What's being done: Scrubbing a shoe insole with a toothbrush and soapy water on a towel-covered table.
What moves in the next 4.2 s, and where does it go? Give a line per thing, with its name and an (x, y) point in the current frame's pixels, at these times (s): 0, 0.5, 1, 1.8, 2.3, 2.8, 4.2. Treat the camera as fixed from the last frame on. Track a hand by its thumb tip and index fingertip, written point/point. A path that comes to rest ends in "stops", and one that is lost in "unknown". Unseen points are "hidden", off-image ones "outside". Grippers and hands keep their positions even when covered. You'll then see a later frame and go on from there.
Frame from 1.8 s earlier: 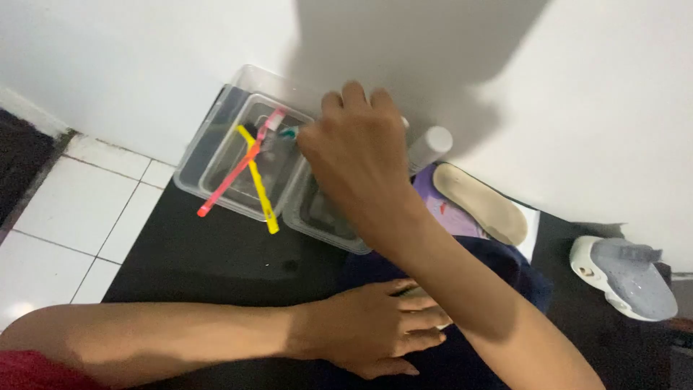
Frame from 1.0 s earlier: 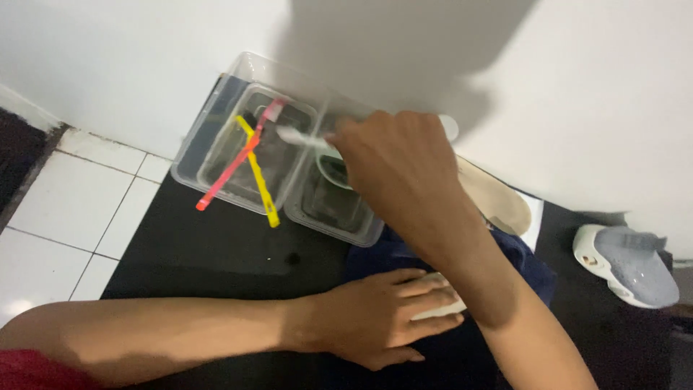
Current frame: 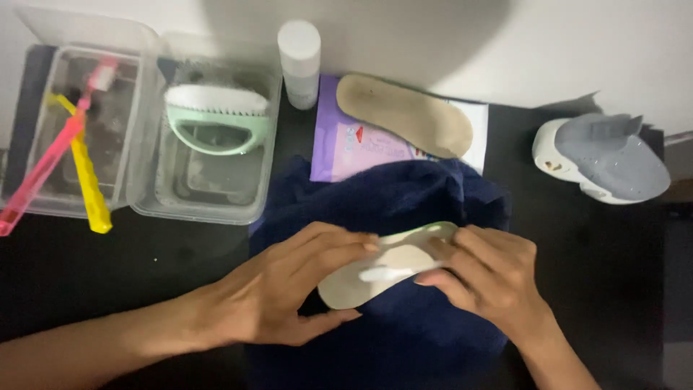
white and teal toothbrush: (444, 263) (423, 275) (435, 277) (436, 267) (432, 273) (425, 280) (426, 276)
beige insole with green underside: (388, 264) (383, 280) (389, 277) (385, 307) (386, 286) (378, 283) (384, 284)
left hand: (362, 314)/(373, 247) (350, 312)/(373, 252) (346, 304)/(352, 292) (340, 329)/(367, 257) (355, 311)/(352, 257) (345, 297)/(357, 260) (351, 300)/(362, 257)
right hand: (419, 280)/(435, 247) (418, 275)/(407, 271) (432, 275)/(432, 269) (405, 278)/(418, 259) (405, 277)/(406, 260) (401, 287)/(393, 266) (408, 281)/(410, 269)

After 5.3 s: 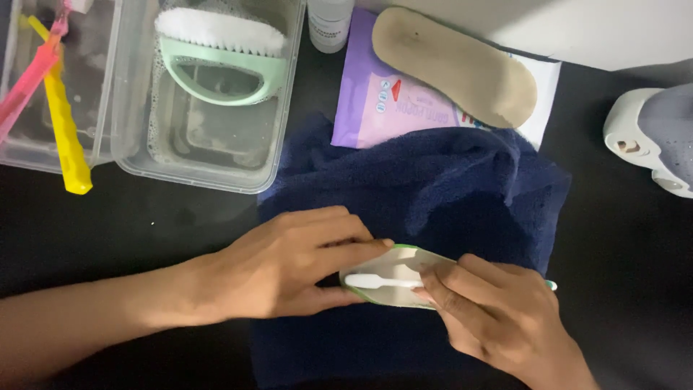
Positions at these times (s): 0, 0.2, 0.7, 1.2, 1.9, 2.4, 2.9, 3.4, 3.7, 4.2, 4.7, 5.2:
white and teal toothbrush: (450, 284) (457, 284) (465, 269) (461, 268) (453, 281) (450, 284) (467, 280) (482, 274) (488, 269) (484, 282) (463, 281) (485, 280)
right hand: (431, 282)/(428, 269) (441, 284)/(431, 275) (437, 271)/(437, 256) (443, 273)/(438, 262) (438, 279)/(432, 273) (429, 282)/(427, 271) (459, 275)/(439, 276) (473, 269)/(443, 266) (473, 267)/(450, 261) (479, 276)/(446, 274) (453, 280)/(430, 275) (471, 278)/(446, 269)

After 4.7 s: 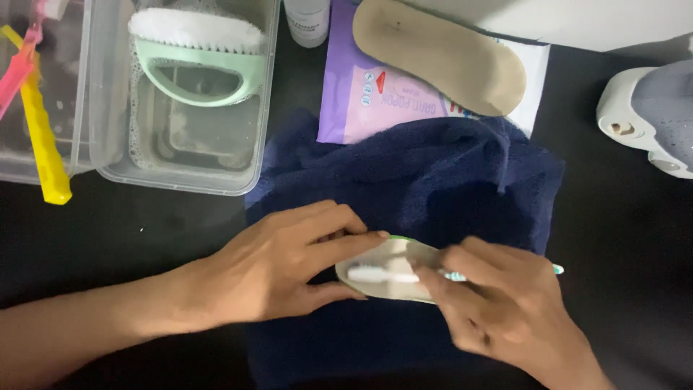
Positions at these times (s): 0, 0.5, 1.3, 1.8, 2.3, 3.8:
white and teal toothbrush: (455, 275) (477, 273) (443, 270) (459, 267) (450, 275) (445, 277)
right hand: (445, 274)/(421, 270) (463, 271)/(437, 264) (428, 275)/(413, 265) (434, 265)/(423, 245) (429, 269)/(419, 263) (401, 279)/(409, 274)

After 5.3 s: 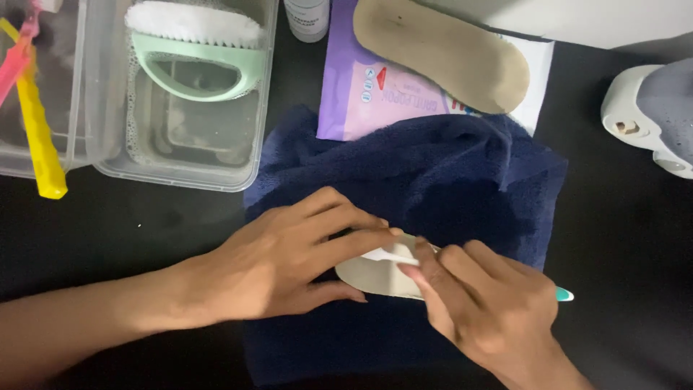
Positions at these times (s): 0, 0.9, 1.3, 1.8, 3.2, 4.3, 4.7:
white and teal toothbrush: (463, 273) (462, 274) (452, 282) (545, 273) (478, 282) (527, 256) (522, 261)
beige insole with green underside: (409, 268) (408, 268) (408, 269) (420, 269) (327, 289) (342, 305) (346, 302)
left hand: (366, 296)/(393, 236) (366, 298)/(391, 240) (368, 296)/(399, 225) (365, 293)/(394, 237) (373, 296)/(395, 200) (354, 352)/(391, 226) (358, 348)/(394, 222)
right hand: (409, 264)/(419, 246) (417, 271)/(422, 245) (399, 277)/(407, 258) (505, 253)/(508, 265) (447, 286)/(446, 251) (450, 243)/(495, 254) (439, 250)/(487, 257)

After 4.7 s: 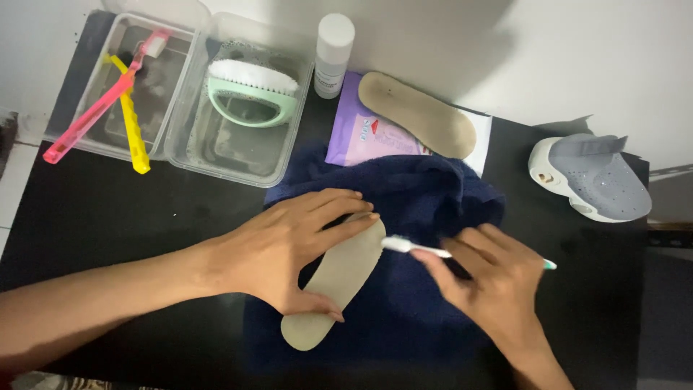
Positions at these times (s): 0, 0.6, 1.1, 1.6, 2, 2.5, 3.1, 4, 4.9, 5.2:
white and teal toothbrush: (468, 256) (462, 260) (445, 267) (428, 278) (428, 277) (460, 253) (485, 248) (416, 294) (497, 264) (518, 257)
beige insole with green underside: (337, 280) (338, 286) (337, 285) (340, 281) (340, 280) (340, 280) (329, 302) (374, 273) (378, 272) (381, 274)
left hand: (343, 322)/(378, 219) (332, 330)/(382, 227) (333, 332)/(380, 230) (334, 327)/(380, 229) (334, 328)/(381, 228) (335, 328)/(381, 230) (351, 265)/(353, 256) (337, 332)/(385, 240) (328, 332)/(384, 253) (328, 337)/(386, 252)
right hand: (409, 246)/(444, 255) (415, 260)/(438, 260) (396, 275)/(421, 271) (369, 294)/(422, 295) (369, 290)/(424, 295) (400, 257)/(454, 270) (481, 235)/(489, 270) (350, 306)/(402, 293) (433, 271)/(481, 279) (457, 267)/(486, 267)

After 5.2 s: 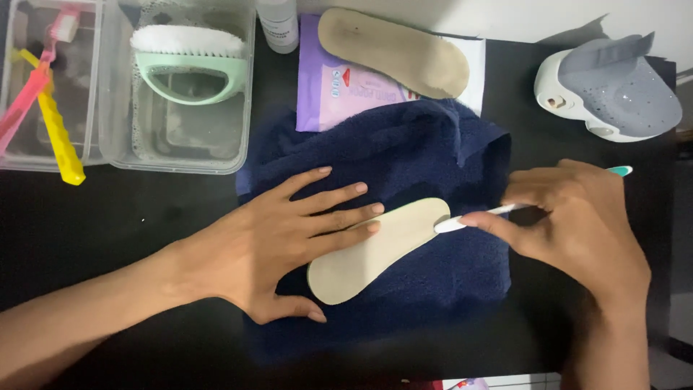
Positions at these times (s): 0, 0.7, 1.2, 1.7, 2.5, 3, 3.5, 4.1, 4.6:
white and teal toothbrush: (531, 202) (544, 200) (428, 253) (492, 197) (509, 186) (449, 224) (501, 175) (515, 163) (457, 210)
beige insole with green underside: (377, 248) (374, 233) (376, 223) (377, 222) (379, 219) (380, 216) stops
left hand: (330, 323)/(379, 224) (342, 313)/(369, 209) (340, 290)/(374, 206) (338, 285)/(373, 207) (345, 275)/(373, 207) (348, 285)/(372, 199) (347, 284)/(369, 201) (343, 297)/(367, 205) (347, 281)/(368, 205)
right hand: (463, 224)/(496, 218) (471, 196)/(514, 203) (362, 273)/(428, 272) (417, 209)/(463, 210) (457, 198)/(493, 189) (378, 245)/(429, 239) (423, 174)/(479, 184) (454, 150)/(496, 159) (389, 232)/(439, 221)

